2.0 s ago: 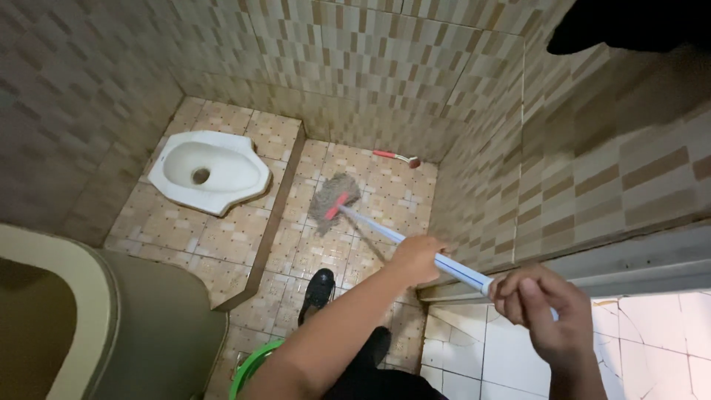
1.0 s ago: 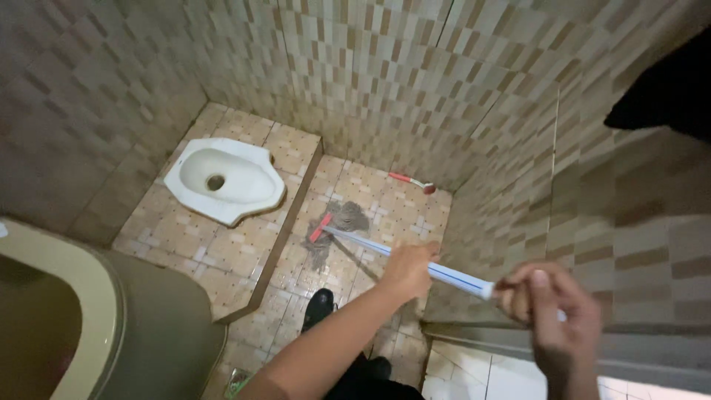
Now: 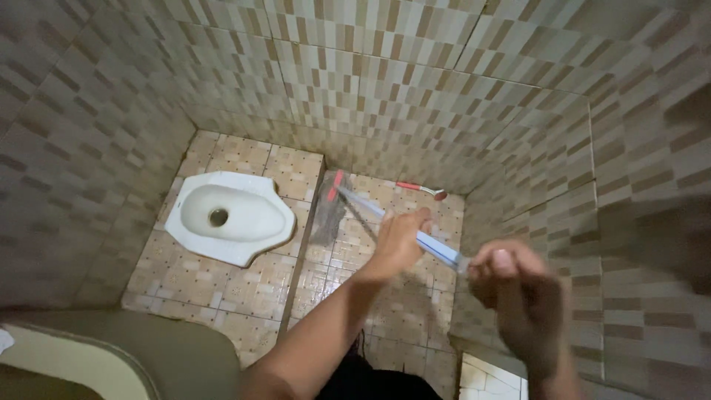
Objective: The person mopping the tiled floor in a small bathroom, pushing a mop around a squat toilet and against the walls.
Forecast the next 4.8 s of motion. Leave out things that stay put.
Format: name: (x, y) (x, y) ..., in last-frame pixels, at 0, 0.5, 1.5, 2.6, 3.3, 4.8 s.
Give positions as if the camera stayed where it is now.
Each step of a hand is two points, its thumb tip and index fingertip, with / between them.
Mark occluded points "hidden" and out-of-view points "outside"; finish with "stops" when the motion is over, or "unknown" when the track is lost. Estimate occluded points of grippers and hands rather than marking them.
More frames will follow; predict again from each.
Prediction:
string mop with red clamp and blue-white handle: (372, 208) (377, 255) (415, 281) (424, 266) (426, 252) (442, 304)
left hand: (429, 225)/(427, 223) (439, 240)/(438, 229) (444, 229)/(437, 228) (465, 227)/(456, 229) (464, 223)/(455, 227) (485, 260)/(484, 248)
right hand: (500, 251)/(477, 265) (555, 172)/(531, 190) (578, 230)/(556, 251) (583, 256)/(563, 276) (562, 264)/(547, 279) (660, 221)/(631, 241)

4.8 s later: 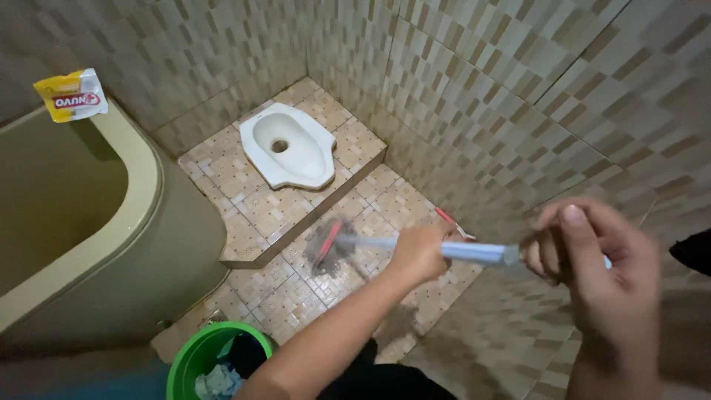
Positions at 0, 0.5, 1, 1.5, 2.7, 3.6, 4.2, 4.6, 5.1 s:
string mop with red clamp and blue-white handle: (380, 242) (394, 229) (420, 183) (386, 187) (457, 242) (396, 245) (366, 274) (367, 284) (342, 299)
left hand: (448, 253)/(454, 242) (447, 261)/(457, 252) (459, 243)/(461, 240) (404, 259)/(415, 258) (455, 324)/(455, 320) (355, 308)/(362, 321) (306, 330)/(307, 346) (303, 334)/(304, 346) (269, 353)/(275, 363)
right hand: (570, 212)/(540, 224) (536, 227)/(509, 235) (474, 219)/(456, 223) (448, 226)/(430, 226) (462, 330)/(447, 318) (348, 358)/(346, 334) outside/(269, 399) outside/(242, 378) outside

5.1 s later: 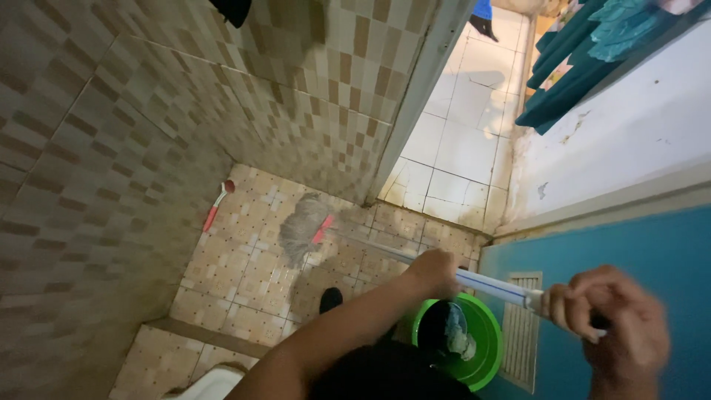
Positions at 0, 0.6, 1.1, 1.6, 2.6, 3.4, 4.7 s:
string mop with red clamp and blue-white handle: (387, 251) (402, 243) (353, 233) (381, 252) (360, 228) (383, 259) (369, 231)
left hand: (464, 290)/(465, 279) (469, 286)/(472, 274) (416, 264)/(424, 261) (448, 288)/(454, 281) (439, 277)/(437, 270) (459, 309)/(459, 301) (434, 258)/(440, 254)
right hand: (610, 295)/(570, 287) (629, 302)/(582, 301) (544, 275)/(513, 281) (607, 307)/(565, 305) (625, 320)/(586, 336) (634, 349)/(592, 336) (557, 260)/(531, 269)

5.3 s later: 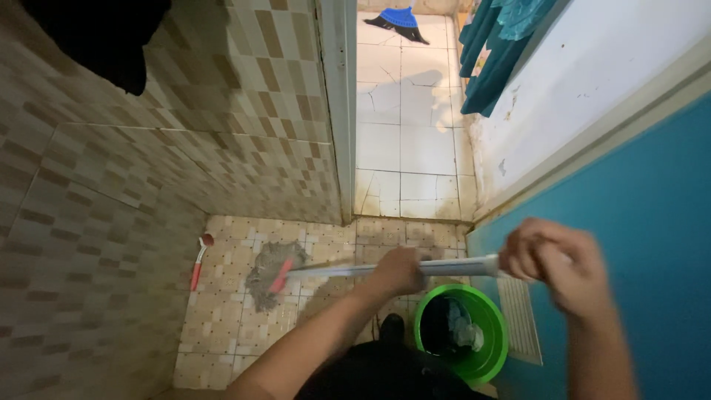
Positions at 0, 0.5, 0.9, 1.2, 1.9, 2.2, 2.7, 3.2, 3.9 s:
string mop with red clamp and blue-white handle: (349, 270) (363, 265) (390, 250) (415, 257) (423, 243) (413, 252) (447, 235) (384, 253) (413, 266)
left hand: (424, 275)/(428, 267) (435, 286)/(438, 279) (459, 280)/(466, 271) (485, 286)/(491, 279) (486, 267)/(492, 262) (477, 266)/(486, 261) (506, 262)/(513, 256) (451, 272)/(456, 264) (500, 292)/(500, 289)
right hand: (538, 243)/(529, 266) (556, 263)/(530, 274) (593, 273)/(572, 284) (632, 270)/(595, 276) (620, 262)/(621, 292) (631, 241)/(606, 238) (669, 257)/(637, 247) (588, 248)/(577, 276) (694, 280)/(646, 283)

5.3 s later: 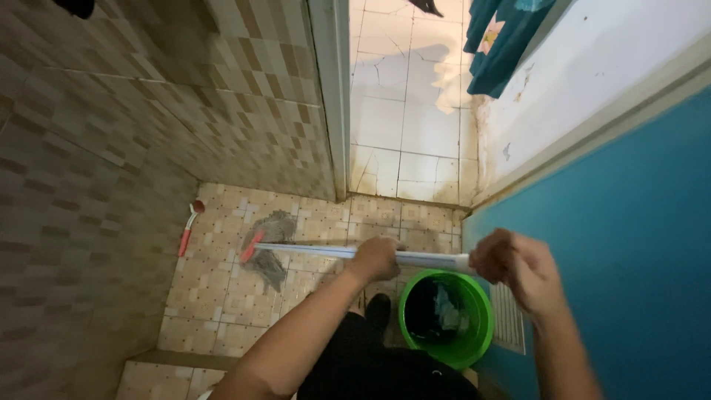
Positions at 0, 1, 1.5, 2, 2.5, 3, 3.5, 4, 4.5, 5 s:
string mop with red clamp and blue-white handle: (329, 251) (339, 246) (390, 251) (363, 255) (341, 275) (309, 244) (304, 270) (274, 237) (233, 286) (278, 252)
left hand: (397, 266)/(403, 256) (410, 258)/(418, 249) (467, 284)/(470, 273) (438, 271)/(445, 263) (415, 284)/(420, 276) (377, 255)/(376, 246) (389, 284)/(389, 271) (357, 254)/(359, 242) (319, 295)/(315, 286) (366, 283)/(363, 273)
right hand: (509, 249)/(498, 269) (510, 235)/(515, 261) (631, 272)/(587, 277) (566, 255)/(562, 275) (524, 245)/(520, 259) (450, 251)/(441, 261) (478, 242)/(459, 245) (429, 220)/(418, 237) (377, 247)/(370, 262) (417, 266)/(390, 267)

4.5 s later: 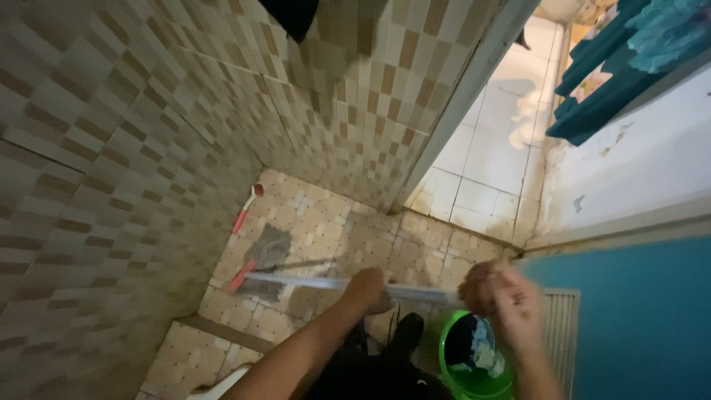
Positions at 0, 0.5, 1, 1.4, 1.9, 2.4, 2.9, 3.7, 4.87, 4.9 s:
string mop with red clamp and blue-white handle: (322, 282) (375, 260) (339, 281) (358, 229) (358, 270) (437, 278) (434, 274) (419, 280) (484, 271) (481, 277)
left hand: (390, 306)/(386, 295) (447, 306)/(444, 295) (411, 312)/(417, 293) (422, 260)/(423, 254) (425, 301)/(431, 286) (512, 327)/(514, 318) (497, 308)/(501, 302) (484, 302)/(485, 295) (541, 300)/(548, 290) (542, 303)/(549, 293)
right hand: (491, 280)/(482, 294) (554, 315)/(523, 309) (527, 281)/(500, 282) (525, 272)/(499, 278) (543, 295)/(518, 296) outside/(671, 336) (665, 345)/(637, 359) (666, 295)/(614, 292) outside outside

